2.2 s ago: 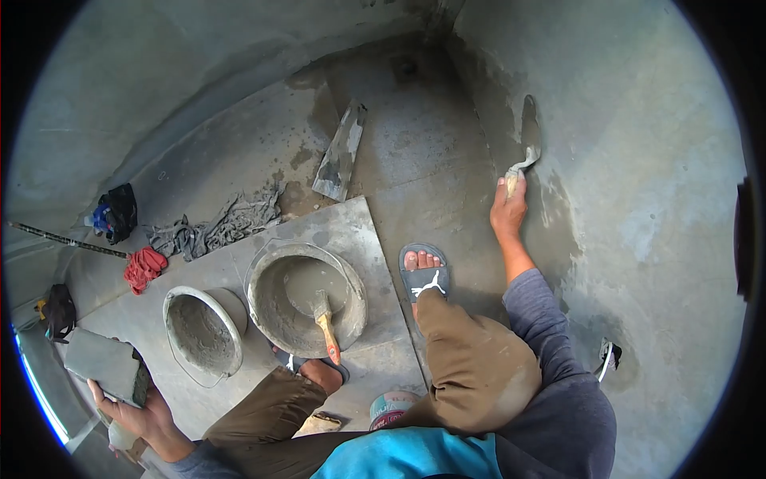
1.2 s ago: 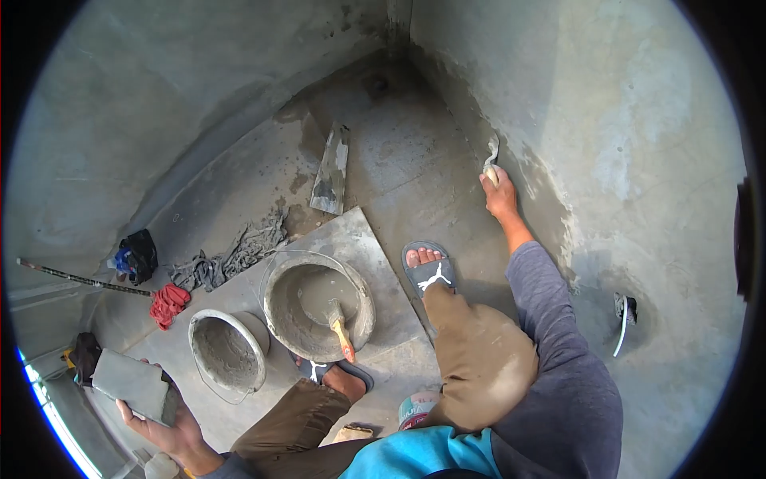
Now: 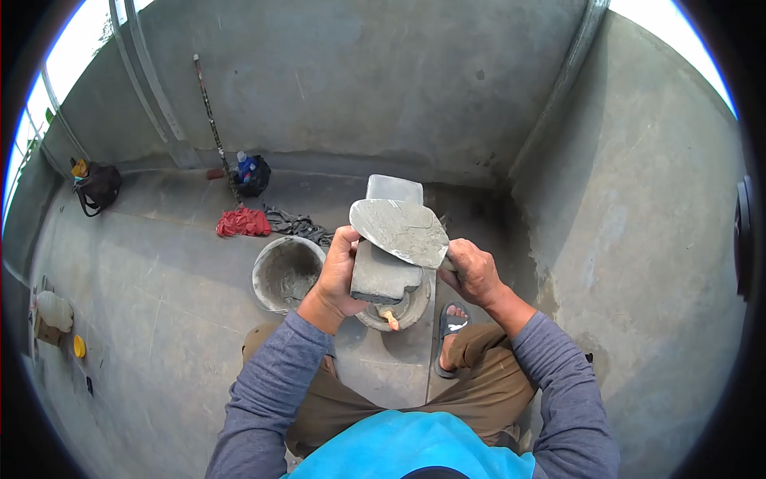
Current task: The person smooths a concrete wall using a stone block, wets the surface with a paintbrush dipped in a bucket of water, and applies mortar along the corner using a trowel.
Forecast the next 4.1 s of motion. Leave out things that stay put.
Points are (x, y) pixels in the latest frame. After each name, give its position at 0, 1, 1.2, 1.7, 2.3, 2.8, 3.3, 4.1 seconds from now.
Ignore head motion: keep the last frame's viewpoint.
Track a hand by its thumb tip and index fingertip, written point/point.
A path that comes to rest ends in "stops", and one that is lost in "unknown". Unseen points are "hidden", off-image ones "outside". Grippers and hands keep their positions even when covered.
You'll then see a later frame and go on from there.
metal trowel with wooden handle: (409, 236) (352, 274) (371, 269) (400, 231) (433, 222) (520, 278) (529, 297) (422, 236)
gray notched rectangular block: (388, 254) (311, 282) (281, 256) (309, 273) (262, 248) (313, 222) (324, 220) (259, 216)
left hand: (358, 220)/(401, 217) (291, 255)/(329, 252) (250, 248)/(302, 237) (282, 253)/(327, 245) (243, 235)/(269, 230) (304, 210)/(314, 212) (320, 210)/(324, 217) (246, 201)/(250, 193)
right hand: (441, 268)/(443, 240) (393, 286)/(389, 305) (411, 284)/(408, 299) (433, 245)/(430, 224) (463, 259)/(467, 243) (507, 288)/(514, 292) (513, 305)/(517, 309) (450, 248)/(450, 241)

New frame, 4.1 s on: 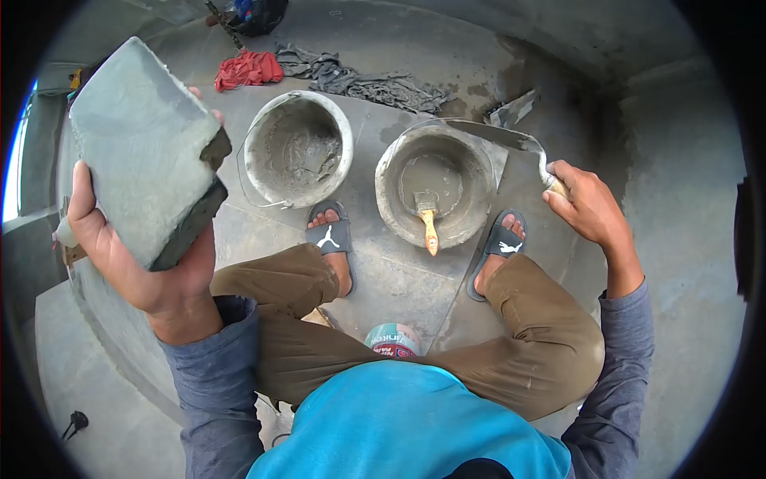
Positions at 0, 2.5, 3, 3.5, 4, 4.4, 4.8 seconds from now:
metal trowel with wooden handle: (512, 141) (307, 183) (310, 188) (260, 149) (297, 180) (551, 235) (468, 252)
gray notched rectangular block: (146, 150) hidden (79, 246) (73, 234) (134, 273) (195, 296) (311, 261)
right hand: (552, 186)/(555, 169) (311, 173)/(329, 169) (317, 184)/(334, 179) (312, 187)/(313, 172) (365, 242)/(358, 235) (581, 280)/(621, 296) (527, 289)/(543, 271)

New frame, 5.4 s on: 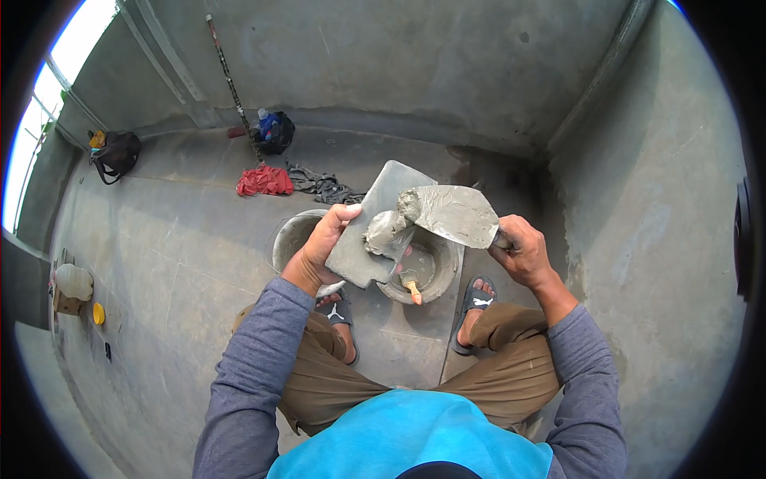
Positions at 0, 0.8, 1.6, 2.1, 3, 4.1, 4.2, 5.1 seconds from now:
metal trowel with wooden handle: (457, 218) (459, 207) (538, 223) (545, 224) (542, 224) (550, 258) (553, 253) (559, 223)
gray notched rectangular block: (378, 224) (380, 225) (329, 172) (355, 159) (343, 164) (329, 165) (330, 167) (328, 172)
left hand: (357, 203)/(400, 206) (354, 203)/(400, 207) (312, 167)/(334, 162) (343, 153)/(359, 152) (333, 158)/(346, 157) (318, 160)/(332, 159) (320, 163)/(334, 160) (318, 165)/(331, 165)
right hand: (487, 244)/(490, 223) (478, 243)/(486, 221) (525, 238)/(534, 238) (535, 231)/(536, 235) (532, 231)/(539, 233) (534, 266)/(540, 270) (535, 263)/(543, 265) (538, 235)/(547, 238)

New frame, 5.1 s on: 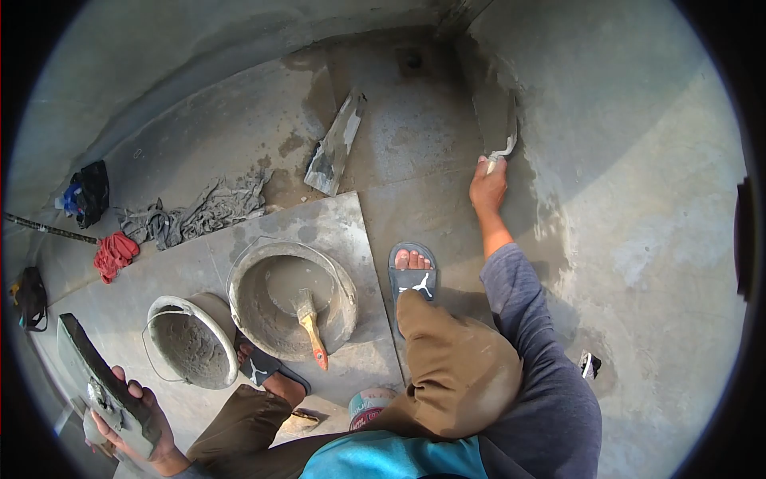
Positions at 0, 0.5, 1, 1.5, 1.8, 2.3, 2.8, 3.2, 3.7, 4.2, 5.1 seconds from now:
metal trowel with wooden handle: (510, 129) (519, 130) (535, 159) (524, 163) (498, 176) (505, 173) (505, 160) (529, 147) (521, 140) (523, 150) hidden
gray notched rectangular block: (107, 383) (105, 385) (108, 389) (109, 393) (111, 397) (112, 399) (111, 394) (112, 391) (113, 389) (113, 398) outside
left hand: (98, 406)/(101, 362) (97, 407)/(99, 360) (100, 413)/(101, 367) (104, 419)/(103, 371) (106, 423)/(105, 375) (107, 425)/(106, 377) (105, 422)/(104, 372) (105, 416)/(105, 367) (106, 414)/(106, 365) (108, 423)/(106, 374) unknown
right hand: (477, 156)/(493, 154) (482, 156)/(497, 153) (499, 183)/(512, 181) (496, 189)/(510, 186) (483, 202)/(496, 198) (488, 202)/(503, 196) (485, 192)/(500, 184) (497, 179)/(516, 174) (489, 176)/(505, 169) (494, 179)/(510, 173) outside

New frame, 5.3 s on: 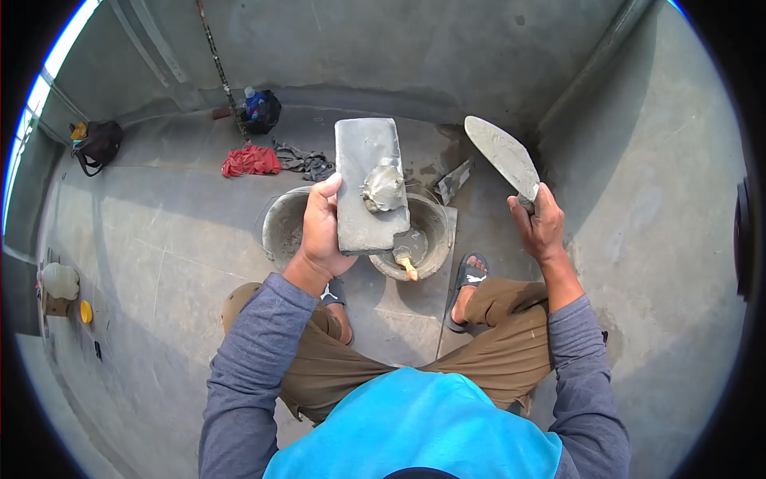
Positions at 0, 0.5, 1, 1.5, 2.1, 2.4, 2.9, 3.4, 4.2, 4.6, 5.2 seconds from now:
metal trowel with wooden handle: (506, 162) (451, 175) (438, 190) (446, 175) (437, 196) (449, 185) (454, 196) (509, 149) (532, 196) stops
gray notched rectangular block: (370, 186) (358, 192) (367, 205) (367, 202) (371, 202) (379, 198) (370, 184) (333, 170) (351, 150) stops
left hand: (333, 168)/(378, 159) (327, 176)/(376, 172) (343, 187)/(380, 185) (343, 178)/(391, 179) (346, 179)/(392, 181) (350, 177)/(398, 178) (342, 167)/(393, 165) (300, 164)/(348, 149) unknown
right hand: (515, 198)/(523, 178) (490, 192)/(489, 165) (491, 193)/(485, 171) (485, 198)/(485, 173) (472, 228)/(473, 209) (475, 226)/(476, 208) (488, 221)/(490, 205) (514, 193)/(522, 185) (522, 205)/(527, 207) (525, 194)/(526, 198) (523, 200)/(528, 204)

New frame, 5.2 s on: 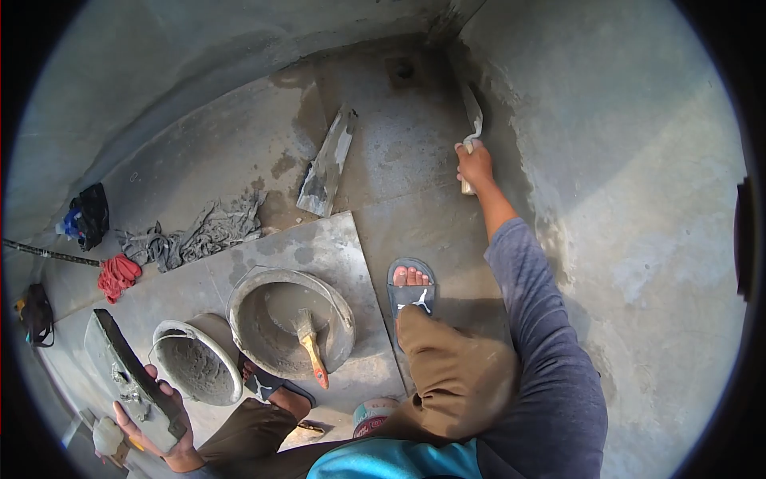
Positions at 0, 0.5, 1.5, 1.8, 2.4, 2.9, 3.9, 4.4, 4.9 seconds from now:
metal trowel with wooden handle: (473, 122) (475, 114) (476, 109) (505, 135) (546, 137) outside (249, 468) (440, 134) (480, 106)
gray notched rectangular block: (134, 380) (131, 385) (134, 389) (133, 400) (141, 433) outside (174, 473) (162, 442) (162, 374)
left hand: (118, 398)/(129, 358) (117, 403)/(128, 363) (120, 406)/(129, 367) (122, 419)/(128, 380) (131, 452)/(135, 416) outside (150, 476)/(154, 457) (146, 456)/(149, 423) (139, 392)/(154, 371)
right hand: (458, 143)/(467, 142) (463, 134)/(469, 135) (461, 130)/(470, 131) (480, 155)/(483, 151) (510, 163)/(516, 156) outside outside (439, 190)/(454, 171) (462, 126)/(468, 126)

